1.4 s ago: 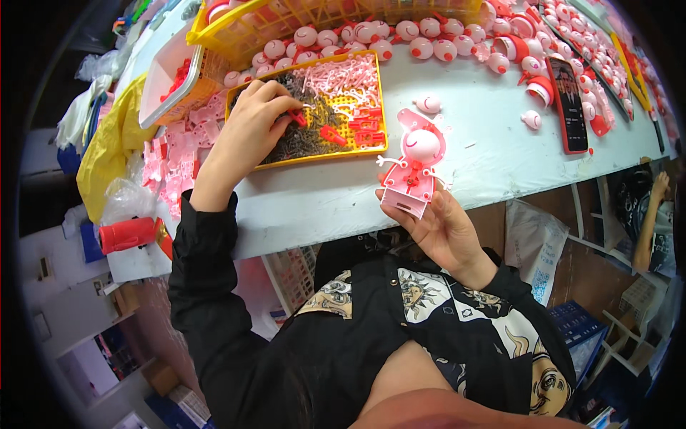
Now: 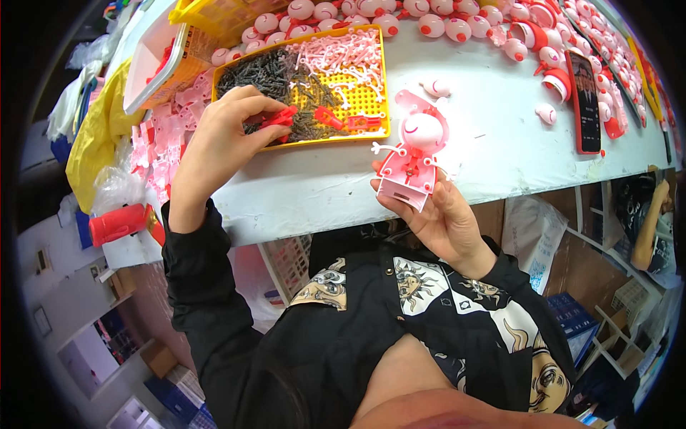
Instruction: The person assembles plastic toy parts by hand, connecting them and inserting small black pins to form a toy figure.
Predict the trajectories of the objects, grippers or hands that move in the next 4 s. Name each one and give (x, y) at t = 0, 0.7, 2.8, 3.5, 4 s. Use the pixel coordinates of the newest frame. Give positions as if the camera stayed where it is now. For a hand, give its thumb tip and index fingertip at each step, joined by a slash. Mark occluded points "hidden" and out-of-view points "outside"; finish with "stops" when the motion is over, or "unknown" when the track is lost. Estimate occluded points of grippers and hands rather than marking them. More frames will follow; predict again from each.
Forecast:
pink and red toy figure assembly: (413, 153) (410, 152) (394, 146) (397, 149) (415, 146)
pink and red pig shell half: hidden hidden hidden (150, 206) (320, 191)
small red plastic connector: (327, 118) (283, 108) hidden hidden hidden
left hand: (276, 127)/(280, 104) (295, 115)/(303, 94) outside (160, 202)/(146, 199) (296, 207)/(296, 186)
right hand: (438, 183)/(398, 147) (436, 184)/(396, 148) (422, 169)/(383, 143) (426, 177)/(388, 148) (441, 177)/(398, 137)

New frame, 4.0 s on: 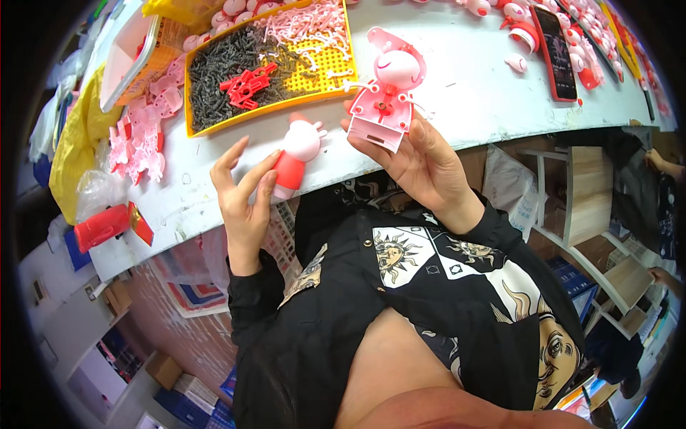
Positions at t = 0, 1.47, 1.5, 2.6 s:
pink and red toy figure assembly: (386, 94) (309, 108) (309, 108) (331, 96)
pink and red pig shell half: (296, 156) (253, 112) (254, 112) (308, 94)
left hand: (273, 174)/(271, 153) (272, 174)/(229, 125) (273, 174)/(230, 125) (306, 148)/(283, 97)
right hand: (414, 118)/(369, 90) (307, 164)/(307, 107) (306, 164)/(307, 107) (326, 141)/(325, 98)

